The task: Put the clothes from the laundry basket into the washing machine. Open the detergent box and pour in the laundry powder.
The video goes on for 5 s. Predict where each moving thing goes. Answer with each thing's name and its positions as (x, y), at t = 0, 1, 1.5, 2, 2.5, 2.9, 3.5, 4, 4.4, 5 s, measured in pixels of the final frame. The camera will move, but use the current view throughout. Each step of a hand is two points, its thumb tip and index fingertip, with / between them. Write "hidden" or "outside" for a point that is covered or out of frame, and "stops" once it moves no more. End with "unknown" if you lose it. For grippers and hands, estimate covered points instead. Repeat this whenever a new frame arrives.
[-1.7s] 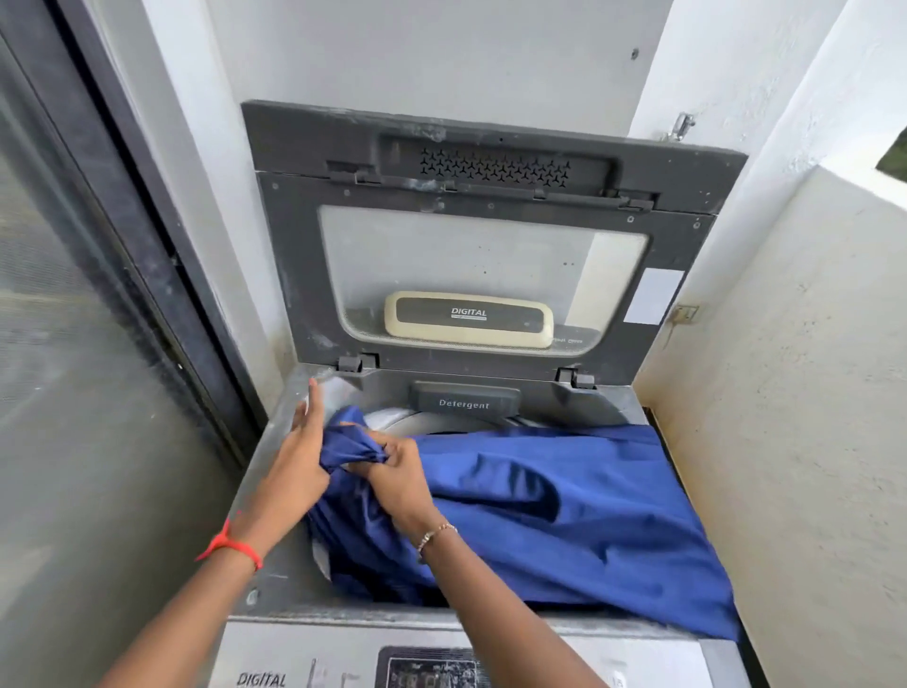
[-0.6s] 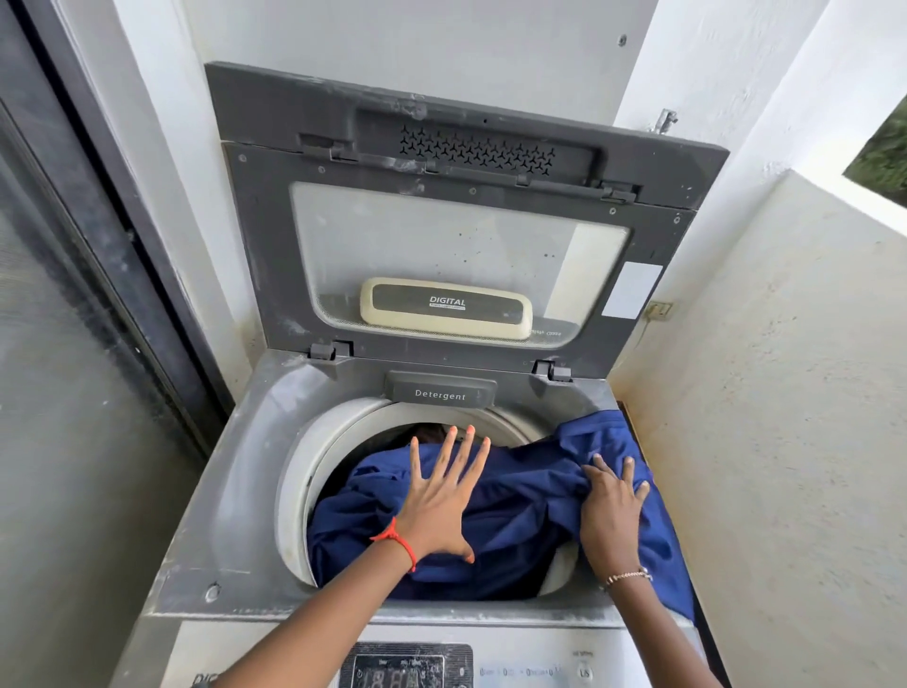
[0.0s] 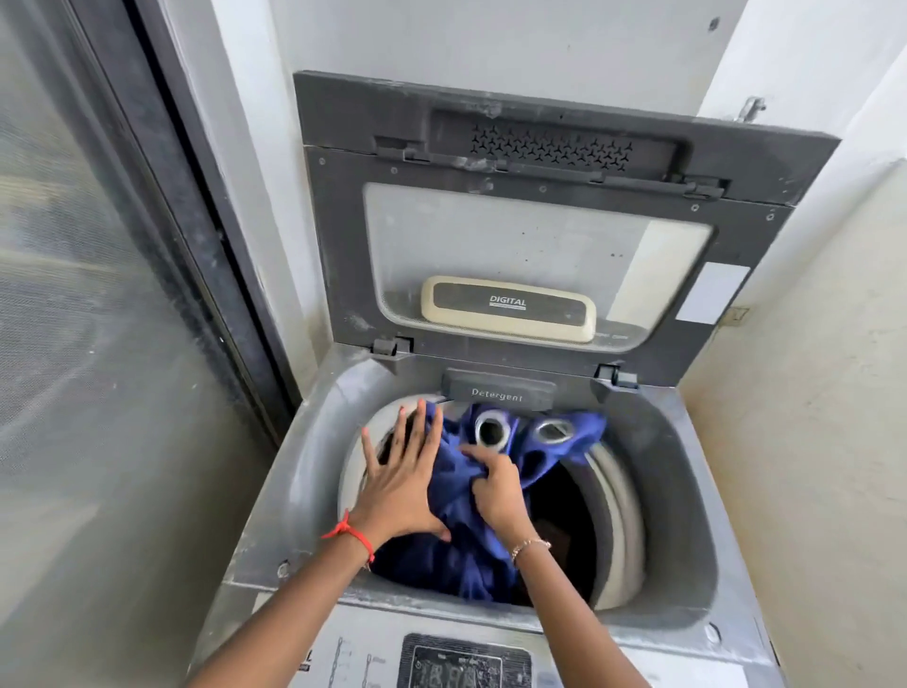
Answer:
blue curtain: (465, 496) (531, 565) stops
beige garment: hidden hidden outside outside outside outside outside (471, 520) (465, 514) (472, 513)
left hand: (455, 534)/(431, 406) outside outside outside outside outside outside (421, 526)/(449, 451) (464, 569)/(451, 482) (481, 375)/(475, 385)
right hand: (485, 486)/(460, 452) outside outside outside outside outside outside (517, 544)/(528, 479) (495, 582)/(497, 511) (524, 401)/(522, 413)

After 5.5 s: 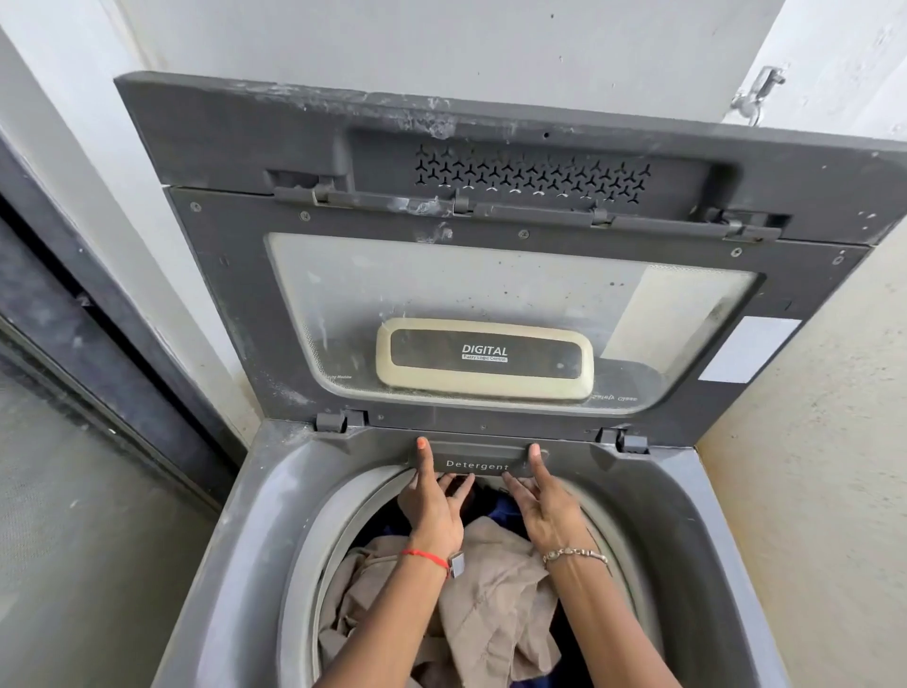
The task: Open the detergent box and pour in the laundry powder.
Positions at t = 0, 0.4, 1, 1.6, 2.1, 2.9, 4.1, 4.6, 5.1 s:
grey detergent drawer: (478, 460) (477, 463) (476, 485) (478, 498) (468, 515) stops
orange and white laundry powder packet: hidden hidden hidden hidden hidden hidden hidden outside (599, 524)
left hand: (425, 438)/(437, 452) (426, 439)/(443, 461) (421, 471)/(437, 493) (422, 493)/(438, 514) (686, 503)/(719, 536) outside unknown
right hand: (527, 446)/(518, 459) (524, 451)/(526, 467) (529, 485)/(522, 496) (526, 503)/(526, 522) outside/(879, 589) unknown

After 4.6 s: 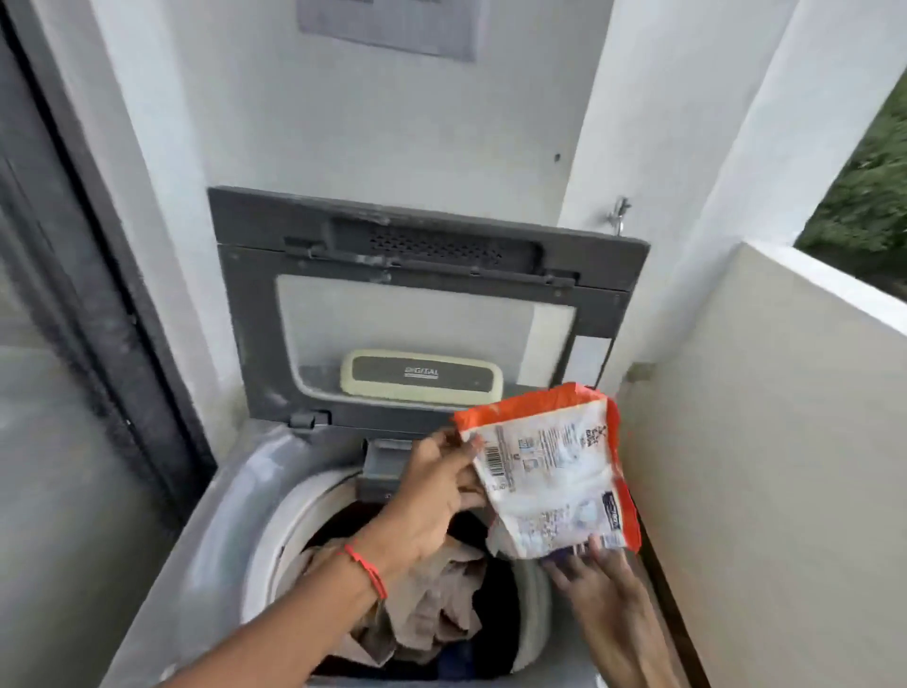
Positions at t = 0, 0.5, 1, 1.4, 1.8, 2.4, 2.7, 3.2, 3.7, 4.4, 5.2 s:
orange and white laundry powder packet: (548, 472) (477, 445) (444, 414) (428, 415) (412, 410) (419, 407) (421, 405) (444, 411) (460, 409) outside outside
left hand: (485, 441)/(490, 438) (398, 480)/(401, 473) (374, 494)/(379, 492) (372, 500)/(376, 501) (379, 504)/(384, 505) (383, 512)/(388, 512) (392, 517)/(403, 517) (415, 515)/(421, 519) (439, 513)/(447, 523) outside outside
right hand: (573, 548)/(566, 498) (483, 485)/(501, 460) (480, 431)/(480, 400) (462, 420)/(466, 379) (453, 407)/(447, 366) (461, 404)/(452, 367) (464, 403)/(454, 365) (492, 414)/(480, 373) (503, 416)/(499, 377) outside outside

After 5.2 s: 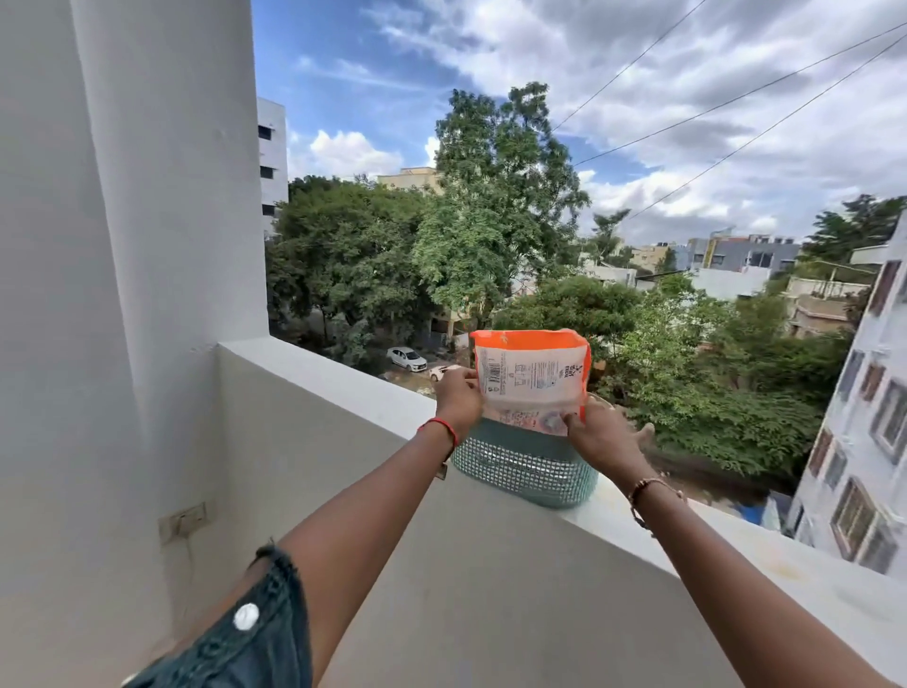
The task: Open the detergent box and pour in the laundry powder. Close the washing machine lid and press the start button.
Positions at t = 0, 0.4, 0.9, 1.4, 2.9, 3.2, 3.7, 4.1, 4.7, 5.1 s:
orange and white laundry powder packet: (530, 386) (527, 413) hidden hidden hidden hidden hidden hidden hidden hidden
left hand: (474, 388)/(489, 387) (443, 442)/(431, 403) unknown
right hand: (567, 408)/(569, 423) (549, 421)/(596, 404) outside unknown

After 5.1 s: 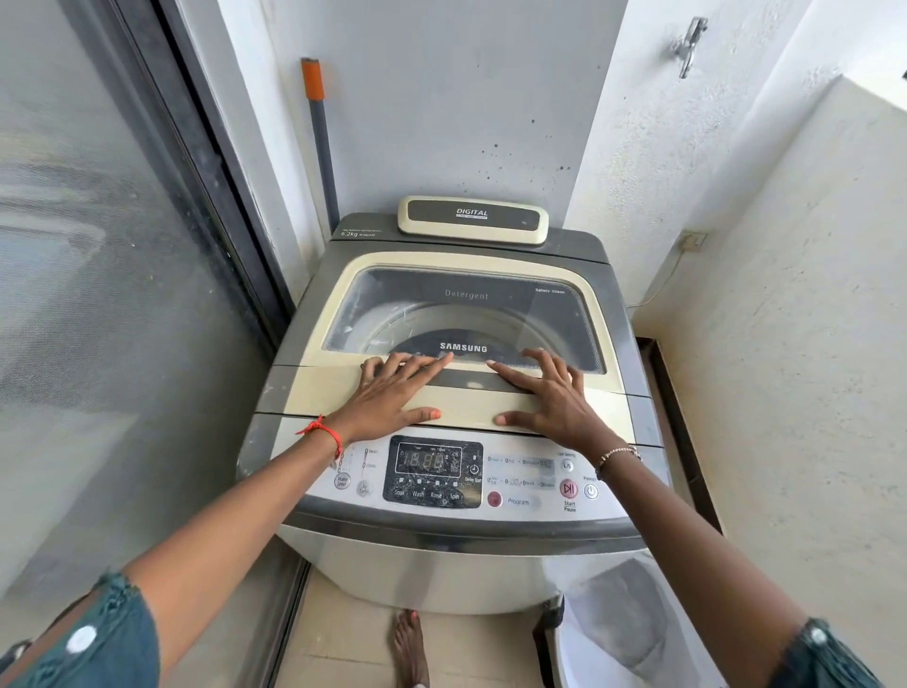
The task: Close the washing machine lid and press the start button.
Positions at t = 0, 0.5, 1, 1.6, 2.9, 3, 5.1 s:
right hand: (490, 417)/(492, 358) (533, 444)/(566, 365) (582, 493)/(602, 419) (581, 493)/(610, 405) (414, 486)/(491, 405) (413, 484)/(492, 405) unknown

